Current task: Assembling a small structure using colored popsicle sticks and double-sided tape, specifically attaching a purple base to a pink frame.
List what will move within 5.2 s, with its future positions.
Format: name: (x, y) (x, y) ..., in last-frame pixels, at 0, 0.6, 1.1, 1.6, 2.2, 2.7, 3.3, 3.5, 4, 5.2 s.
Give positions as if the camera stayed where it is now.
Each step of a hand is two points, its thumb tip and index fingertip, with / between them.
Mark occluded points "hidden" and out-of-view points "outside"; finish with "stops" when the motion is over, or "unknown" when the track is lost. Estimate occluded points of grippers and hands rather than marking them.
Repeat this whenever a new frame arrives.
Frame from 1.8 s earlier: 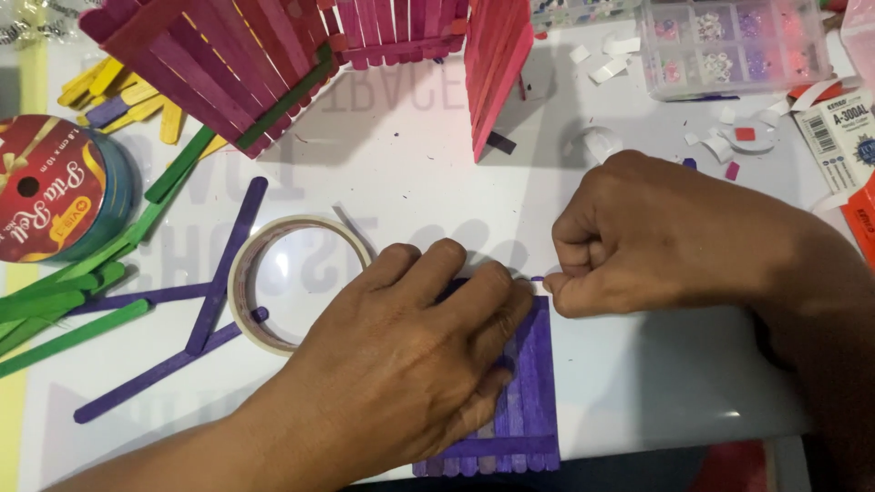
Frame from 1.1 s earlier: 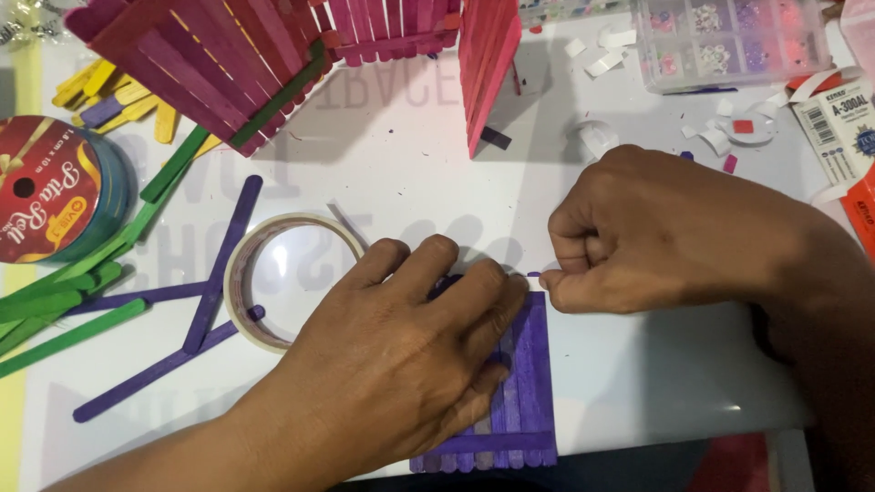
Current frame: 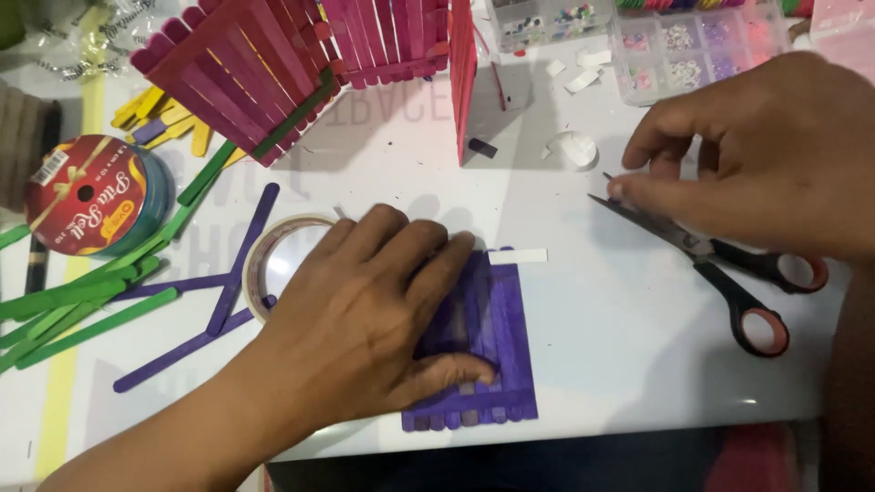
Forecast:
purple popsicle stick panel: (472, 336) (466, 365) (466, 365) (466, 365) (466, 365) (466, 365) (472, 336) (472, 328) (460, 334) (468, 336)
white double-sided tape roll: (294, 267) (311, 267) (414, 273) (530, 246) (587, 231) (598, 276) hidden hidden hidden (611, 279)
left hand: (501, 380)/(465, 238) (376, 332)/(274, 247) (463, 379)/(401, 159) (554, 353)/(494, 169) (520, 208)/(521, 190) (522, 269)/(518, 235) (496, 365)/(449, 339) (495, 361)/(448, 342) (488, 339)/(446, 341) (479, 327)/(455, 335)
right hand: (619, 185)/(640, 184) (603, 138)/(629, 134) (543, 323)/(525, 190) (535, 296)/(526, 255) (551, 240)/(566, 194) (566, 289)/(580, 271) (561, 311)/(578, 297) (590, 322)/(593, 290) (558, 320)/(616, 325) (535, 331)/(572, 332)

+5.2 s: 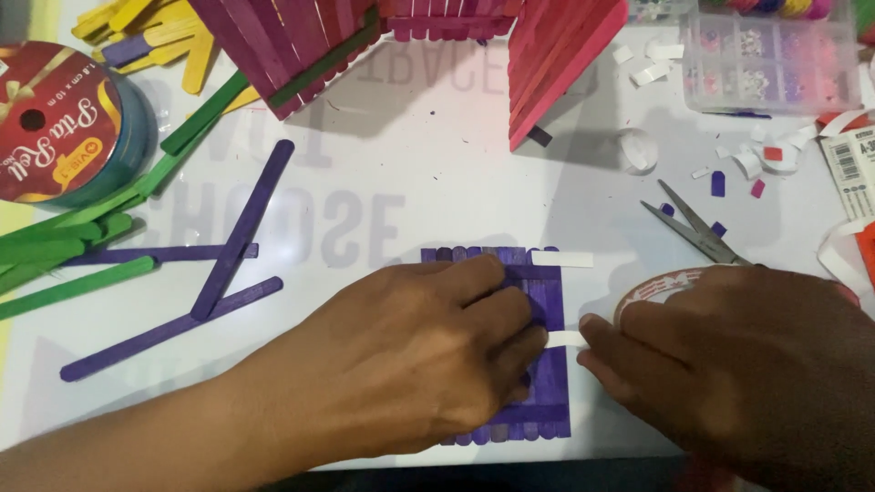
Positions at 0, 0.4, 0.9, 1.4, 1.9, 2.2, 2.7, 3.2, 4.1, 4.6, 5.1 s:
purple popsicle stick panel: (536, 364) (541, 360) (543, 346) (543, 318) (543, 319) (541, 319) (540, 346) (544, 355) (515, 320) (490, 326) (527, 389)
white double-sided tape roll: (673, 303) (673, 299) (673, 283) (685, 259) (685, 255) (687, 250) (688, 252) (694, 243) (670, 288) (693, 283) (740, 264)
left hand: (523, 344)/(490, 348) (526, 344)/(505, 343) (535, 349)/(504, 319) (530, 349)/(518, 294) (533, 341)/(511, 302) (527, 335)/(485, 333) (516, 333)/(538, 302) (529, 331)/(530, 317) (522, 362)/(498, 197) (515, 359)/(472, 219) (554, 352)/(516, 320)
right hand: (580, 351)/(620, 355) (589, 336)/(646, 360) (587, 330)/(642, 348) (581, 334)/(585, 292) (579, 333)/(583, 291) (572, 324)/(625, 323) (579, 304)/(631, 325) (630, 311)/(623, 278) (639, 316)/(630, 259) (646, 321)/(637, 272) (692, 298)/(711, 251)

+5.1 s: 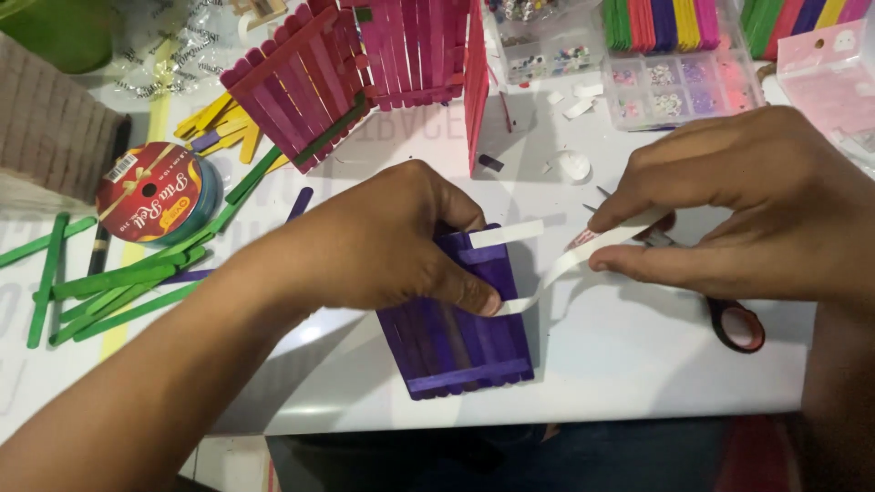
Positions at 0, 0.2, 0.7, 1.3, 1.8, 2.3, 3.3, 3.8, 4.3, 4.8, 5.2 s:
purple popsicle stick panel: (451, 317) (458, 296) (471, 308) (459, 311) (456, 307) (456, 307) (454, 307) (450, 305) (448, 305) (446, 311) (452, 313)
white double-sided tape roll: (618, 232) (601, 209) (560, 204) stops
black and red handled scissors: (708, 294) (708, 294) (708, 294) (694, 252) (784, 304) (723, 301) (589, 363) (592, 369) (597, 369) stops
left hand: (496, 313)/(463, 289) (490, 288)/(496, 261) (476, 290)/(506, 250) (466, 293)/(492, 273) (460, 290)/(487, 274) (462, 289)/(489, 272) (458, 288)/(506, 251) (456, 288)/(507, 243) (455, 287)/(508, 245) (455, 297)/(511, 252) (455, 298)/(517, 249)
right hand: (593, 263)/(598, 227) (603, 246)/(602, 224) (699, 255)/(698, 215) (755, 322)/(746, 255) (824, 396)/(801, 341) (814, 436)/(684, 379) (605, 464)/(578, 444) (617, 477)/(591, 444) (629, 484)/(615, 450) (635, 475)/(632, 471) (650, 478)/(626, 465)

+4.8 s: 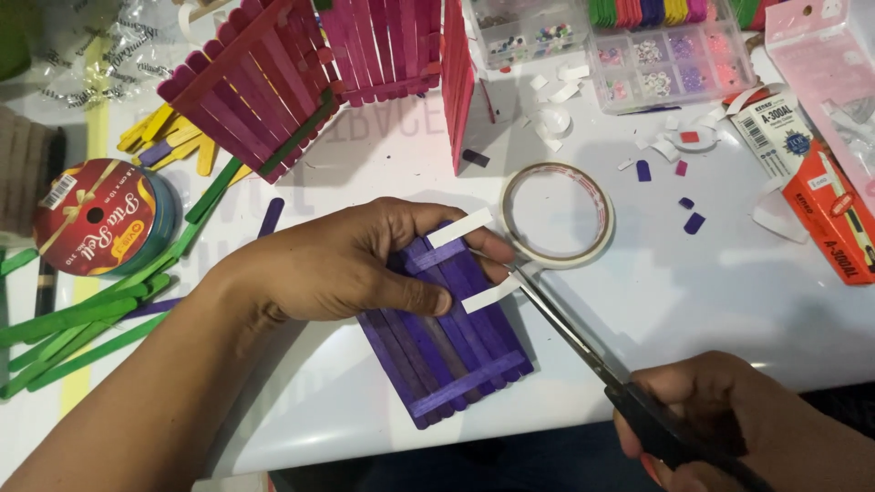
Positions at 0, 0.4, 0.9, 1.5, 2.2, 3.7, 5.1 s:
purple popsicle stick panel: (443, 328) (450, 332) (455, 342) (460, 342) (455, 352) (450, 383) (415, 366)
white double-sided tape roll: (556, 215) (556, 215) (556, 215) (556, 215) (556, 215) (549, 242) (521, 231)
black and red handled scissors: (612, 383) (613, 381) (629, 392) (628, 385) (631, 397) (600, 408) (724, 281)
left hand: (451, 314)/(507, 257) (452, 316)/(514, 255) (457, 332)/(521, 272) (461, 336)/(524, 274) (452, 349)/(523, 280) (435, 379)/(546, 277) (405, 362)/(510, 261)
right hand: (649, 478)/(642, 468) (664, 481)/(635, 462) (653, 464)/(645, 472) (682, 487)/(645, 467) (661, 476)/(651, 474) outside/(622, 477) (733, 371)/(770, 272)

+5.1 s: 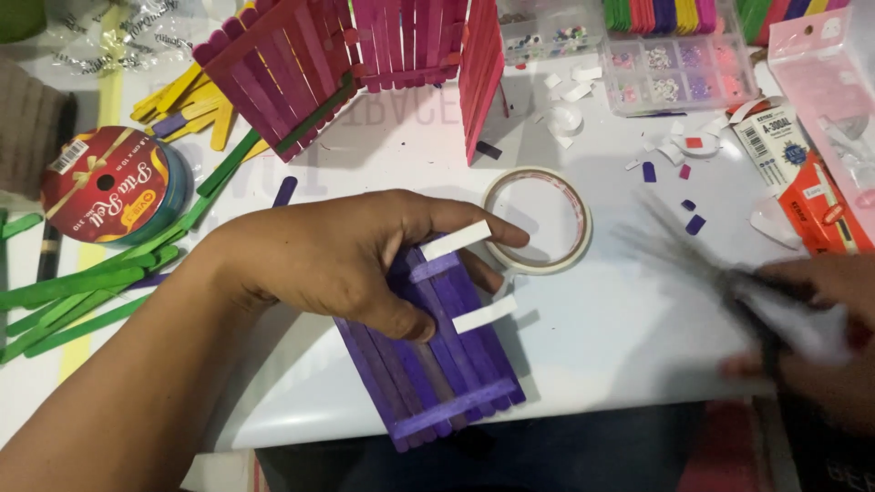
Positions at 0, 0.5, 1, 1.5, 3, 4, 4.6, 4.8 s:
purple popsicle stick panel: (428, 346) (417, 334) (429, 332) (427, 334) (477, 242) (506, 85) (450, 55) (455, 53)
white double-sided tape roll: (536, 220) (532, 217) (528, 200) (533, 204) (638, 202) (691, 157) (653, 224) (606, 201)
black and red handled scissors: (725, 280) (739, 310) stops
left hand: (419, 341)/(524, 248) (407, 321)/(507, 235) (429, 328)/(519, 227) (427, 327)/(518, 218) (327, 121)/(494, 89) (515, 208)/(530, 190) (471, 153)/(493, 145) (475, 149)/(495, 151)
right hand: (724, 371)/(764, 277) (766, 305)/(743, 213) (498, 296)/(489, 237) (558, 281)/(545, 186) (565, 265)/(605, 245) (558, 172)/(626, 173) (671, 223)/(664, 210) (633, 228)/(624, 200)

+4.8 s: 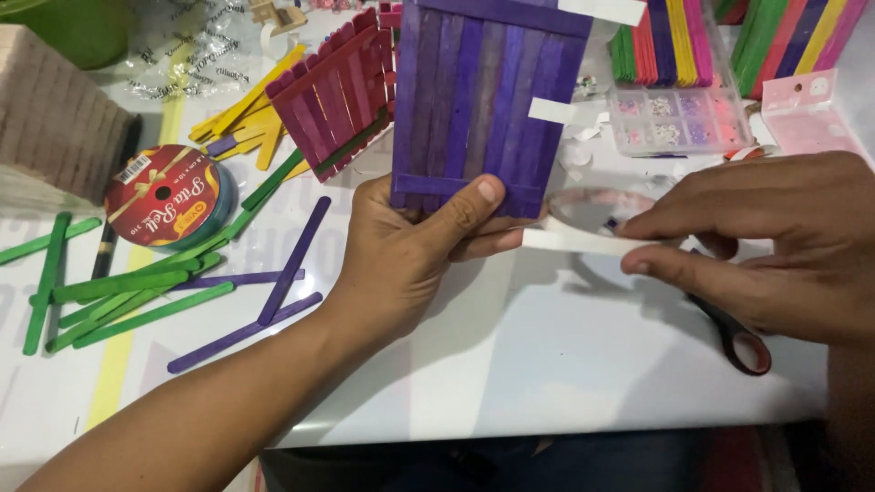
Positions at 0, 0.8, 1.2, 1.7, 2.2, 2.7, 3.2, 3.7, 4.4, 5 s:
purple popsicle stick panel: (481, 102) (485, 118) (501, 125) (490, 124) (519, 142) (521, 142) (543, 143) (546, 145) (547, 149) (532, 138)
white double-sided tape roll: (608, 232) (606, 221) (614, 222) (611, 232) (589, 259) (590, 247) hidden hidden hidden hidden
left hand: (496, 182)/(511, 184) (500, 193)/(506, 194) (522, 223)/(508, 218) (520, 220)/(494, 230) (534, 237)/(502, 251) (538, 241)/(512, 240) (563, 276)/(549, 250) (546, 260)/(484, 274) (561, 270)/(537, 262) (539, 248)/(462, 271)
right hand: (632, 257)/(625, 232) (617, 258)/(608, 229) (614, 257)/(599, 232) (603, 260)/(599, 230) (544, 277)/(561, 263) (550, 261)/(565, 278) (555, 264)/(578, 282) (547, 277)/(557, 285) (548, 272)/(568, 280) (566, 289)/(546, 254)

